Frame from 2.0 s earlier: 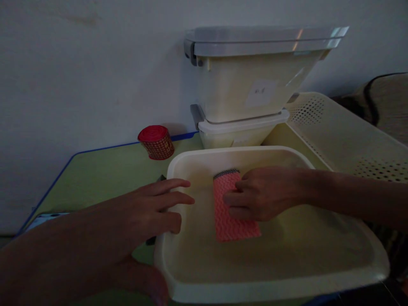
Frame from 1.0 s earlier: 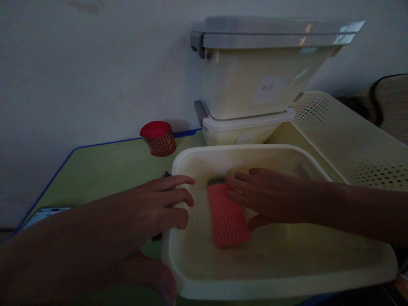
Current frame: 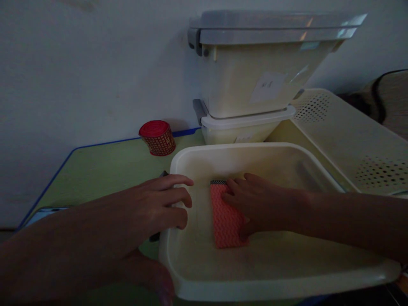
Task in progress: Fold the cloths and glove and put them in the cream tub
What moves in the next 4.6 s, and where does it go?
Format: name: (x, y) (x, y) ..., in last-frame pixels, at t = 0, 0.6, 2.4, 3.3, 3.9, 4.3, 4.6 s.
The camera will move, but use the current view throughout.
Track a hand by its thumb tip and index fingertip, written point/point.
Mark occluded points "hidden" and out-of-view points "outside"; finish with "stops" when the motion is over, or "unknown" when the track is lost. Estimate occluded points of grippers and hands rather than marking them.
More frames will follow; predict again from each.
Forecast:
left hand: (165, 299)/(186, 236) (167, 297)/(186, 240) (174, 290)/(193, 227) (165, 142)/(130, 119) (168, 144)/(147, 126) (167, 146)/(151, 132) (167, 146)/(151, 134)
right hand: (237, 233)/(231, 200) (233, 234)/(216, 216) unknown

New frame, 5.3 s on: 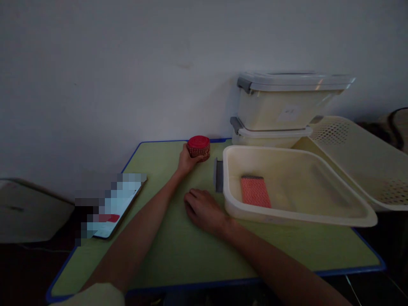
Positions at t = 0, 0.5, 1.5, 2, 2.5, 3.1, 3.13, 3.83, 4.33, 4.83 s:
red round container with gold characters: (199, 148) (191, 163) (189, 173) stops
left hand: (202, 156)/(193, 144) (194, 172)/(187, 154) (178, 163)/(185, 160) (178, 164)/(184, 161) (180, 166)/(184, 161) (180, 167)/(184, 160) (180, 167)/(184, 161) (184, 166)/(185, 161) (183, 165)/(186, 159) (190, 174)/(183, 162)
right hand: (188, 205)/(186, 206) (190, 204)/(186, 200) (193, 195)/(200, 167) (194, 195)/(198, 167) (195, 194)/(192, 168) (198, 195)/(193, 169) (198, 195)/(193, 169) (197, 195)/(190, 168) (195, 193)/(197, 164) (194, 194)/(200, 163)

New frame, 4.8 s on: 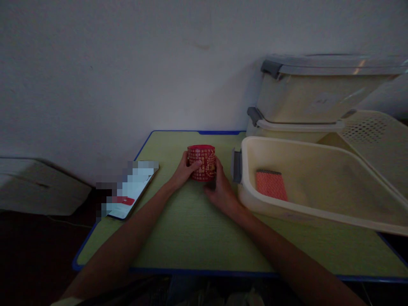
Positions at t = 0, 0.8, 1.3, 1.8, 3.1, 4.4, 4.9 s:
red round container with gold characters: (201, 162) (203, 161) (205, 163) (213, 174) (210, 166) (196, 174) (259, 136)
left hand: (205, 164)/(197, 152) (213, 167)/(200, 157) (214, 170)/(199, 156) (222, 182)/(209, 165) (219, 184)/(209, 155) (212, 217)/(176, 134) (287, 202)/(231, 65)
right hand: (206, 185)/(215, 154) (212, 186)/(215, 153) (217, 171)/(219, 153) (223, 162)/(218, 157) (224, 162)/(218, 155) (225, 174)/(212, 141) (319, 107)/(273, 117)

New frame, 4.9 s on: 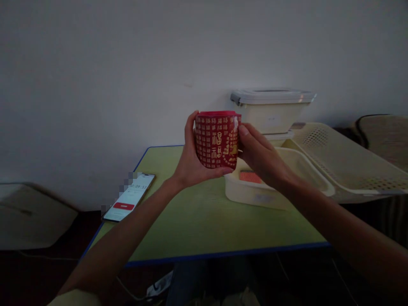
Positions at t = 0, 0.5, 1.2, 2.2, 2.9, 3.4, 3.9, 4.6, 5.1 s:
red round container with gold characters: (217, 140) (270, 147) (279, 164) (278, 175) (276, 178) hidden hidden (272, 178) (279, 179)
left hand: (235, 175)/(199, 107) (279, 174)/(258, 115) (262, 197)/(253, 191) (259, 198)/(251, 191) (257, 198)/(249, 191) (256, 197)/(251, 192) (256, 197)/(250, 191) (254, 197)/(253, 187) (255, 113)/(250, 88)
right hand: (237, 125)/(226, 130) (278, 131)/(272, 117) (277, 157)/(272, 146) (278, 182)/(266, 168) (281, 190)/(266, 172) unknown

